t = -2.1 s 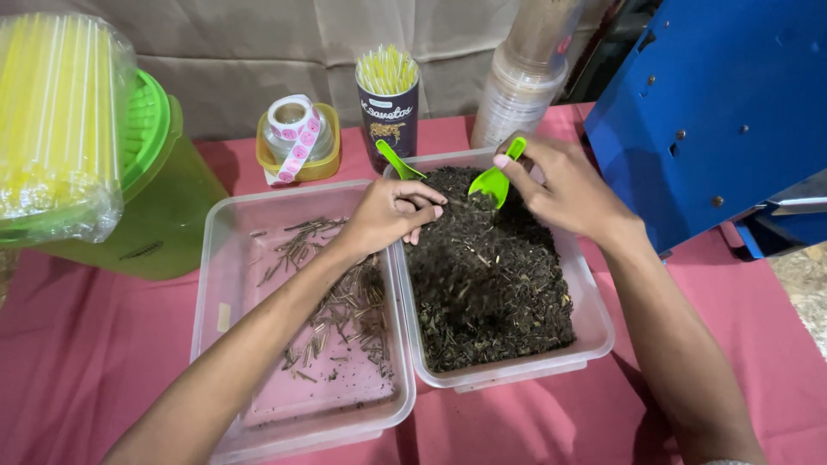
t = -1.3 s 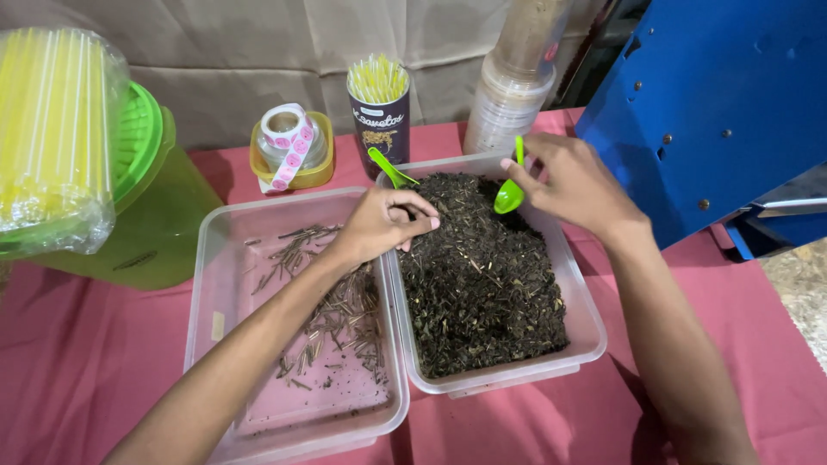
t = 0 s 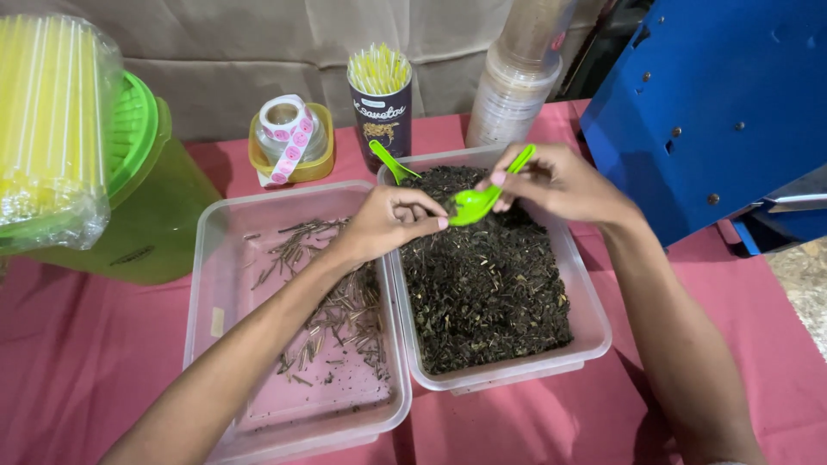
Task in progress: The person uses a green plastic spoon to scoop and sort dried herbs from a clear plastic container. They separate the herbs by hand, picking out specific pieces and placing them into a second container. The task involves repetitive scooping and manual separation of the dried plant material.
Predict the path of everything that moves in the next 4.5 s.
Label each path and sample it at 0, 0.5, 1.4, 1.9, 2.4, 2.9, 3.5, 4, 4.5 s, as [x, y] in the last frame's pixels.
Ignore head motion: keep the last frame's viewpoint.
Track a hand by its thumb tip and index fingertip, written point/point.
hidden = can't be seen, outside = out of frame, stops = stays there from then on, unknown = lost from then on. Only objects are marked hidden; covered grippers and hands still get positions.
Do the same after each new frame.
green plastic spoon: [483, 198] [481, 189] [478, 197] [476, 199] [477, 197] [478, 197] [478, 195] [477, 193] [459, 223]
left hand: [445, 226]/[450, 213] [434, 204]/[437, 196] [445, 233]/[449, 210] [445, 226]/[452, 213] [441, 222]/[449, 210] [440, 212]/[445, 200] [436, 211]/[442, 205] [437, 215]/[442, 206] [394, 249]/[392, 247]
right hand: [495, 180]/[488, 186] [498, 162]/[488, 154] [493, 172]/[483, 169] [491, 175]/[481, 171] [492, 174]/[482, 172] [495, 173]/[484, 170] [495, 171]/[484, 169] [493, 170]/[482, 169] [470, 220]/[467, 225]

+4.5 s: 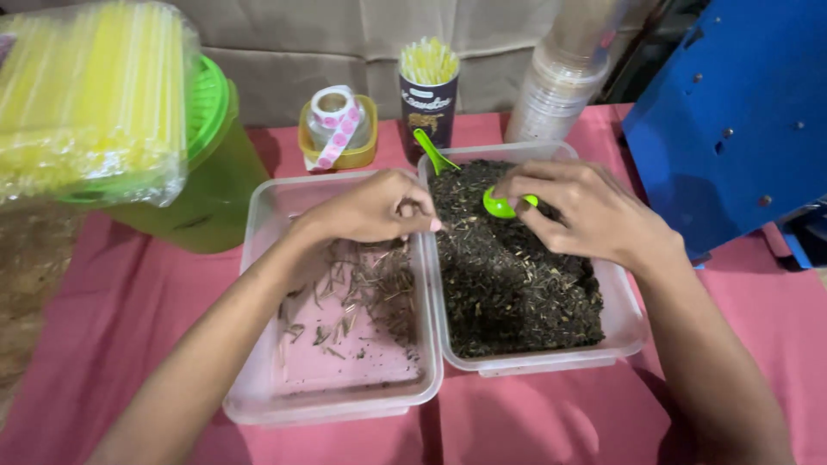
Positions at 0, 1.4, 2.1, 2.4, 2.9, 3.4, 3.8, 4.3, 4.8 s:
green plastic spoon: [504, 203] [551, 169] [529, 164] [511, 191] [511, 187] [506, 193] [506, 189] [497, 190] [541, 167]
left hand: [436, 228]/[433, 227] [464, 213]/[457, 211] [465, 220]/[473, 214] [471, 221]/[475, 215] [474, 217]/[479, 211] [474, 218]/[477, 213] [469, 211]/[465, 207] [465, 198]/[461, 205] [463, 217]/[456, 225]
right hand: [515, 200]/[512, 204] [557, 153]/[553, 157] [540, 145]/[525, 137] [511, 166]/[503, 158] [521, 163]/[512, 162] [516, 169]/[510, 166] [520, 169]/[512, 165] [509, 170]/[496, 163] [550, 153]/[540, 142]

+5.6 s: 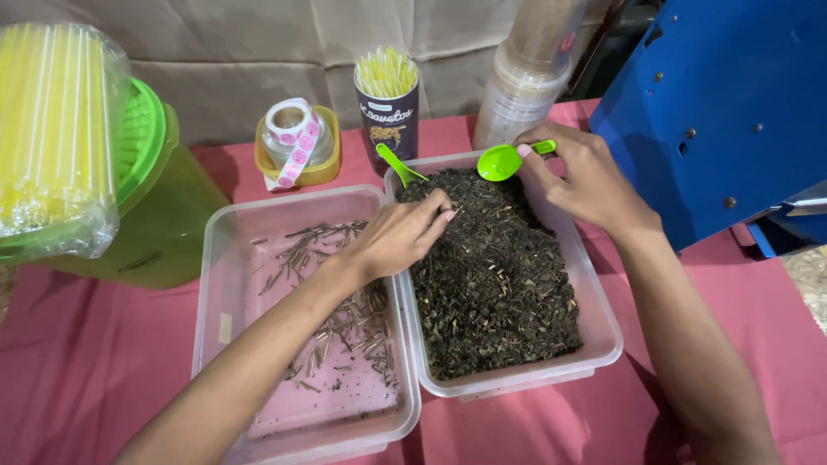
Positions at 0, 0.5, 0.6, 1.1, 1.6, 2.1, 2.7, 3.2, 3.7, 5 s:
green plastic spoon: [507, 159] [492, 174] [487, 185] [480, 195] [479, 199] [482, 195] [481, 185] [481, 185] [431, 212] [519, 158]
left hand: [446, 226]/[446, 224] [443, 230]/[447, 223] [442, 229]/[448, 223] [446, 236]/[451, 223] [450, 240]/[462, 230] [443, 240]/[451, 233] [445, 222]/[451, 218] [440, 214]/[442, 208] [410, 242]/[414, 237] [433, 209]/[446, 194]
right hand: [521, 151]/[514, 144] [506, 171]/[497, 166] [496, 178]/[489, 179] [480, 184]/[478, 188] [476, 191]/[474, 193] [478, 189]/[474, 195] [493, 176]/[492, 181] [494, 186]/[485, 183] [427, 176]/[421, 176] [522, 139]/[528, 142]

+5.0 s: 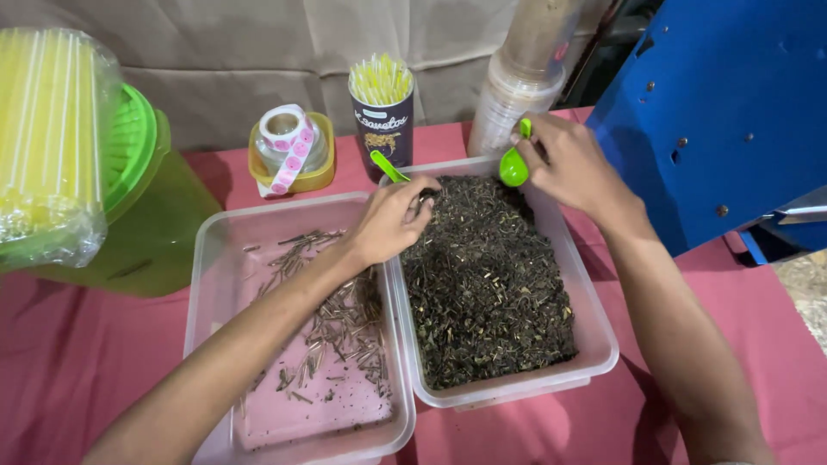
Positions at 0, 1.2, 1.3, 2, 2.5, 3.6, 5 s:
green plastic spoon: [516, 163] [531, 242] [553, 276] [544, 262] [526, 227] [519, 194] [500, 200]
left hand: [430, 214]/[442, 198] [432, 211]/[440, 209] [430, 210]/[440, 205] [432, 212]/[440, 211] [433, 215]/[440, 213] [443, 237]/[445, 229] [438, 220]/[436, 221]
right hand: [519, 143]/[525, 146] [522, 218]/[542, 230] [539, 273]/[569, 267] [535, 263]/[545, 273] [515, 225]/[508, 204] [535, 198]/[526, 184] [521, 215]/[515, 203]

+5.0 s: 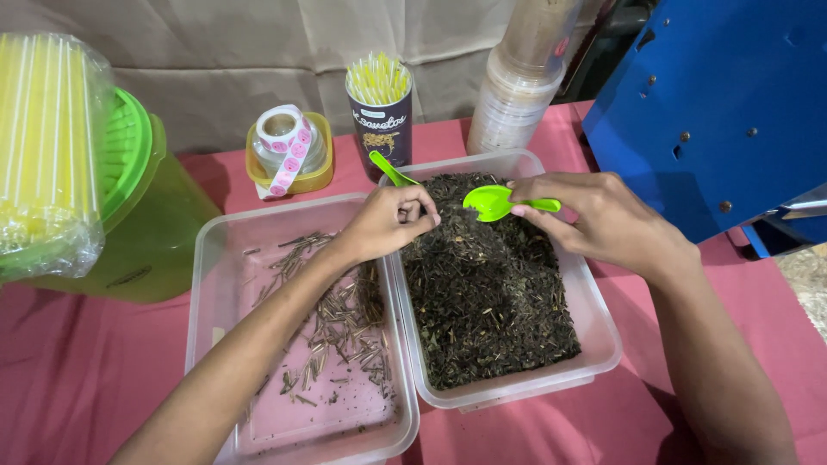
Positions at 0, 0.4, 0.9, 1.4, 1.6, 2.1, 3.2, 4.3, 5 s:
green plastic spoon: [499, 203] [505, 199] [528, 229] [525, 243] [525, 239] [531, 229] [520, 199] [475, 210] [467, 217]
thin dried herb stem: hidden hidden hidden hidden hidden hidden [486, 206] [457, 212] [455, 218]
right hand: [520, 218]/[515, 205] [524, 212]/[518, 188] [537, 224]/[541, 219] [524, 236]/[548, 246] [524, 233]/[541, 242] [542, 221]/[550, 224] [538, 189]/[532, 189] [495, 205]/[490, 198] [486, 215]/[479, 211]

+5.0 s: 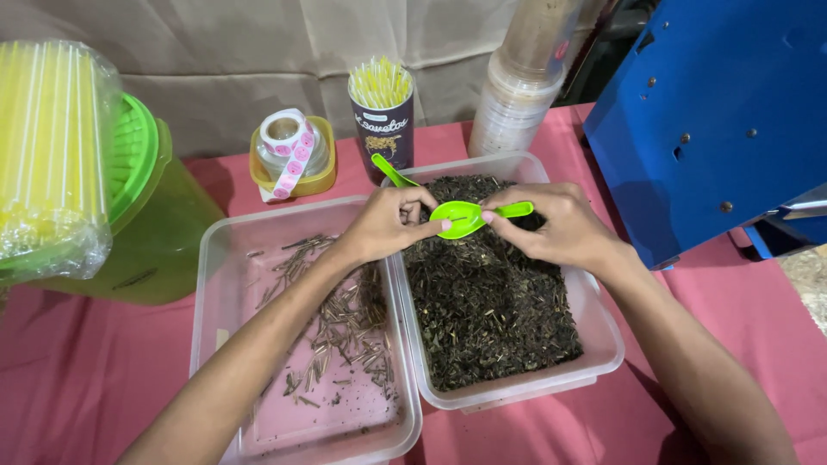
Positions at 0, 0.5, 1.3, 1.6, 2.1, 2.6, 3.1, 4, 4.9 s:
green plastic spoon: [469, 217] [467, 217] [467, 205] [485, 188] [541, 173] [521, 170] [509, 181] [554, 238] [509, 210]
thin dried herb stem: [457, 218] [455, 213] [452, 202] [449, 203] [430, 187] [431, 183] hidden hidden hidden
left hand: [447, 226]/[440, 218] [445, 222]/[441, 220] [442, 210]/[442, 219] [440, 214]/[438, 216] [433, 201]/[434, 212] [425, 196]/[427, 212] [438, 208]/[437, 216] stops
right hand: [488, 215]/[481, 211] [486, 219]/[480, 218] [483, 222]/[481, 214] [496, 202]/[500, 197] [549, 173]/[551, 167] [530, 177]/[528, 174] [516, 178]/[510, 173] [549, 202]/[575, 218] [521, 193]/[524, 190]

